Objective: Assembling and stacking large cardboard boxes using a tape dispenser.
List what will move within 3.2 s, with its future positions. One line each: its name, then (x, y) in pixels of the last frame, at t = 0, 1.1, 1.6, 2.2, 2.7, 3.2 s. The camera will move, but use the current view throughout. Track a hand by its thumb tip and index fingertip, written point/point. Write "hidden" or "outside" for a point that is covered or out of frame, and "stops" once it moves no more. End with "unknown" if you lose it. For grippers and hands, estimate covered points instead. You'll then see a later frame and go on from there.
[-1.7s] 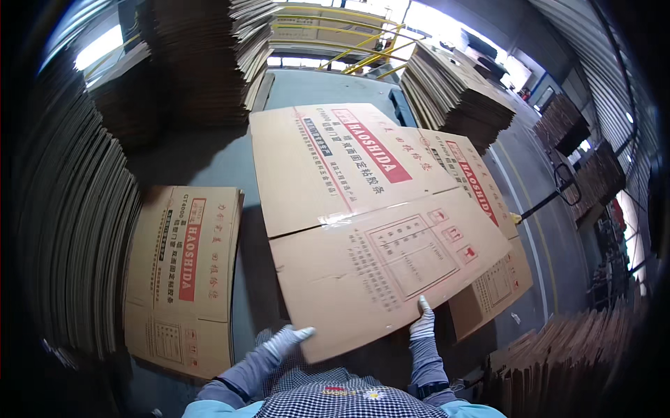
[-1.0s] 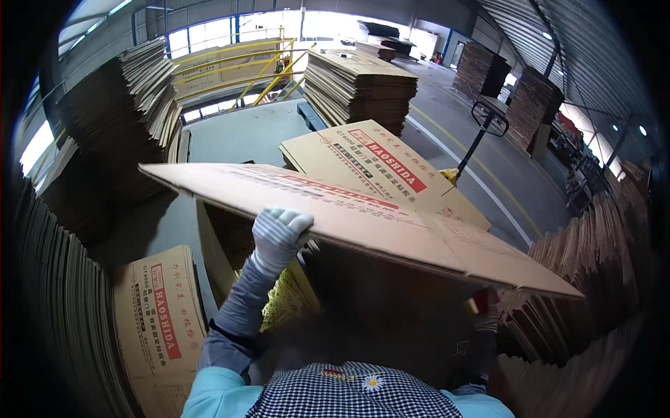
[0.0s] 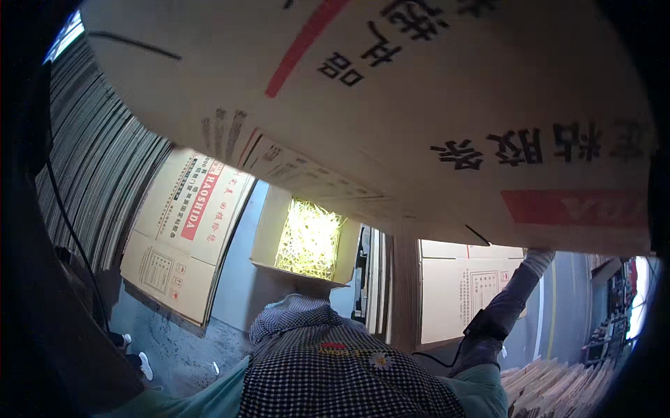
flattened HAOSHIDA cardboard box: (387, 125) (323, 220) stops
red tape dispenser: hidden (366, 255) (361, 240) (409, 262) (429, 248) (455, 322)
left hand: outside (330, 223)/(360, 232) (264, 214)/(265, 214) (272, 226)/(278, 228) (248, 213)/(245, 213) (419, 311)/(421, 296)
right hand: (552, 235)/(548, 224) (379, 262)/(376, 258) (360, 238)/(368, 240) (406, 257)/(415, 260) (408, 258)/(415, 258) (469, 316)/(461, 320)

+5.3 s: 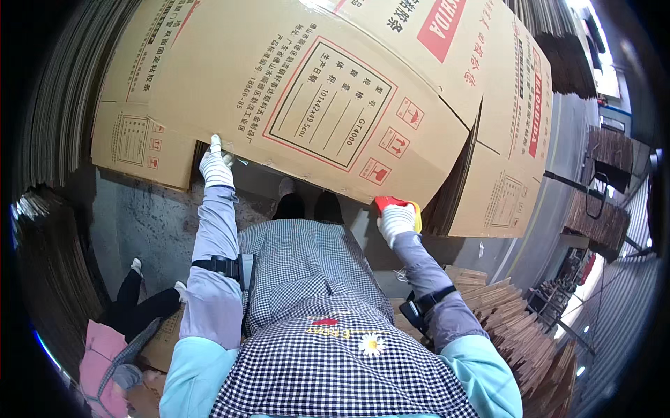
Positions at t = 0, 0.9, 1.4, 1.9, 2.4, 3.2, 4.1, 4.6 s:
flattened HAOSHIDA cardboard box: (351, 52) (362, 57) (354, 46) (170, 29) (147, 25) (199, 6) (145, 8) (145, 8)
flattened HAOSHIDA cardboard box: (508, 136) (508, 136) (508, 136) (508, 136) (508, 136) (508, 136) (508, 136) (451, 63)
red tape dispenser: (398, 209) (433, 199) hidden hidden hidden (330, 71) (311, 134) (259, 248)
left hand: (207, 141)/(213, 150) (253, 156)/(249, 153) (320, 183)/(319, 178) (192, 122)/(196, 116) (153, 86)/(159, 83) (214, 127)/(219, 139) (324, 39)/(326, 50) (346, 132)/(336, 135)
right hand: (381, 218)/(391, 218) (422, 195)/(420, 201) (423, 171)/(421, 170) (316, 88)/(323, 83) (237, 50)/(243, 48) (323, 65)/(327, 69) (314, 145)/(311, 137) (266, 262)/(266, 250)

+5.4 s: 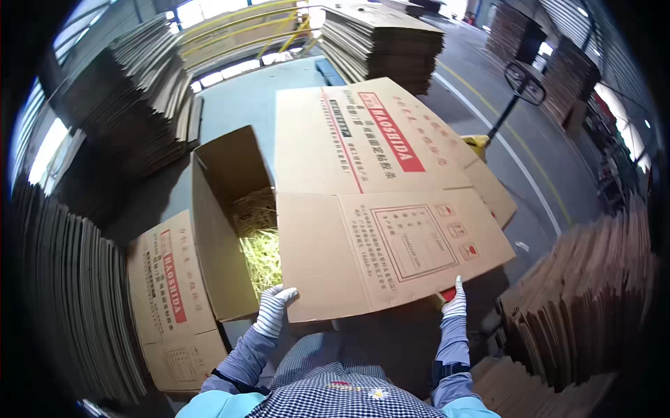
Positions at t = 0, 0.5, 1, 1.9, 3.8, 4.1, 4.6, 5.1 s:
flattened HAOSHIDA cardboard box: (377, 193) (301, 209) (296, 235) (296, 235) (296, 235) (296, 235) (296, 235) (300, 243)
red tape dispenser: (447, 296) (383, 301) (426, 279) (342, 246) (460, 283) (447, 292) (403, 319) (393, 329)
left hand: (285, 285)/(285, 284) (218, 339)/(215, 341) (264, 306)/(263, 304) (240, 272)/(236, 271) (431, 264)/(444, 267) (423, 281)/(434, 278) (312, 347)/(312, 345) (278, 351)/(285, 353)
right hand: (444, 278)/(436, 279) (385, 279)/(379, 278) (438, 272)/(429, 273) (341, 246)/(346, 240) (468, 280)/(465, 282) (459, 295)/(456, 285) (406, 323)/(412, 309) (403, 331)/(411, 315)

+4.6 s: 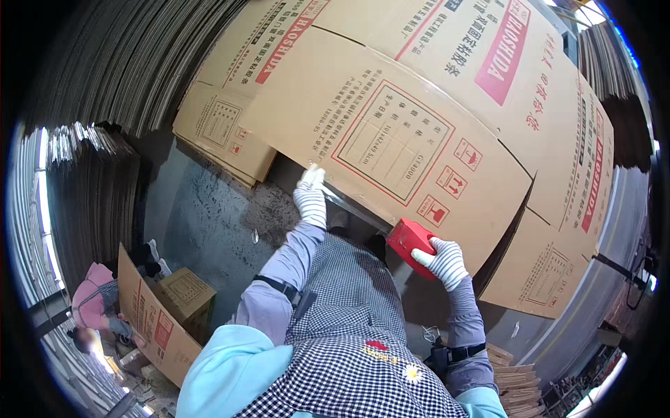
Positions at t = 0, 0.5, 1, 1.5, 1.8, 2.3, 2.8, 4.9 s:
flattened HAOSHIDA cardboard box: (424, 99) (417, 98) (417, 95) (417, 87) (420, 87) (425, 92) (443, 68) hidden
red tape dispenser: (415, 247) (396, 243) (456, 249) (465, 205) (460, 202) (436, 299) (440, 259) (451, 259)
left hand: (328, 175)/(330, 174) (295, 149)/(298, 157) (297, 146)/(302, 154) (339, 157)/(310, 150) (346, 168)/(348, 166) (403, 190)/(400, 199) (274, 102)/(268, 108) unknown
right hand: (413, 253)/(428, 250) (400, 254)/(419, 252) (441, 255)/(451, 254) (447, 222)/(468, 210) (444, 223)/(464, 208) (436, 288)/(433, 287) (459, 262)/(453, 243) (455, 248)/(448, 243)

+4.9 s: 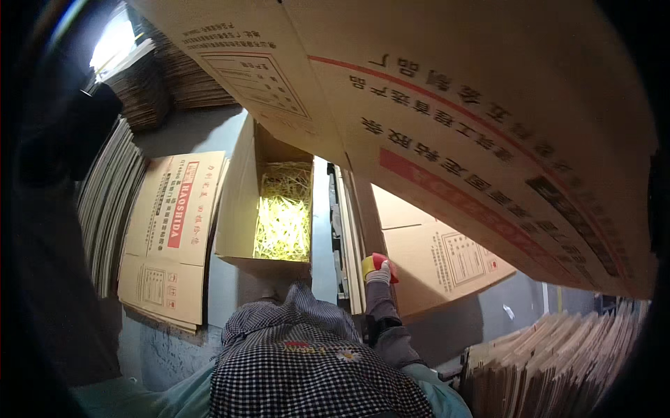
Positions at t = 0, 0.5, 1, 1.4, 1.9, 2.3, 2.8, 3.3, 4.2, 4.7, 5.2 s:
flattened HAOSHIDA cardboard box: hidden (298, 148) (230, 140) (207, 165) (207, 165) (207, 165) (207, 165) (207, 165) (207, 165) (207, 165) (219, 161)
red tape dispenser: (378, 268) (417, 202) (435, 157) (335, 188) (244, 251) (274, 193) (345, 205) (383, 190) (386, 310) (320, 327) (282, 331)
right hand: (375, 257)/(366, 254) (429, 168)/(420, 168) (421, 151)/(420, 155) (358, 195)/(349, 188) (264, 277)/(260, 243) (268, 195)/(290, 185) (335, 203)/(352, 199) (349, 211)/(362, 203) (400, 331)/(402, 308) (323, 341)/(338, 318) (293, 343)/(309, 324)

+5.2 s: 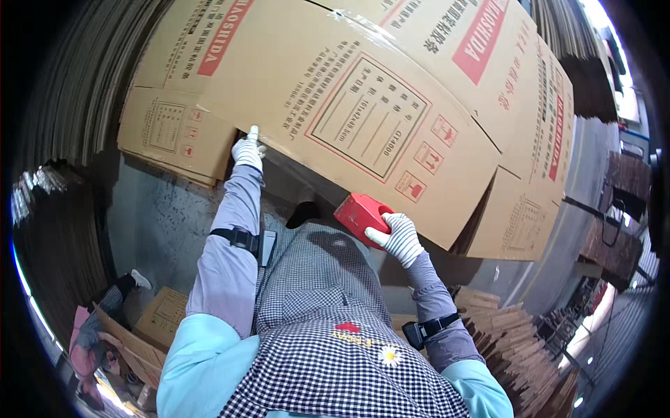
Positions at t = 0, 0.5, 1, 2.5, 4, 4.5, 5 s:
flattened HAOSHIDA cardboard box: (382, 68) (385, 68) (379, 66) (231, 43) (229, 58) outside outside
red tape dispenser: (364, 218) (431, 218) (468, 238) hidden (366, 122) (372, 110) (389, 124)
left hand: (255, 125)/(256, 135) (262, 117)/(263, 125) (287, 139)/(264, 127) (212, 115)/(217, 112) (236, 174)/(238, 182) (226, 231)/(228, 238) (184, 151)/(184, 158)
right hand: (372, 230)/(388, 224) (410, 219)/(416, 219) (469, 241)/(477, 245) (286, 109)/(291, 107) (380, 106)/(376, 115) (389, 101)/(380, 103) (415, 132)/(406, 128)

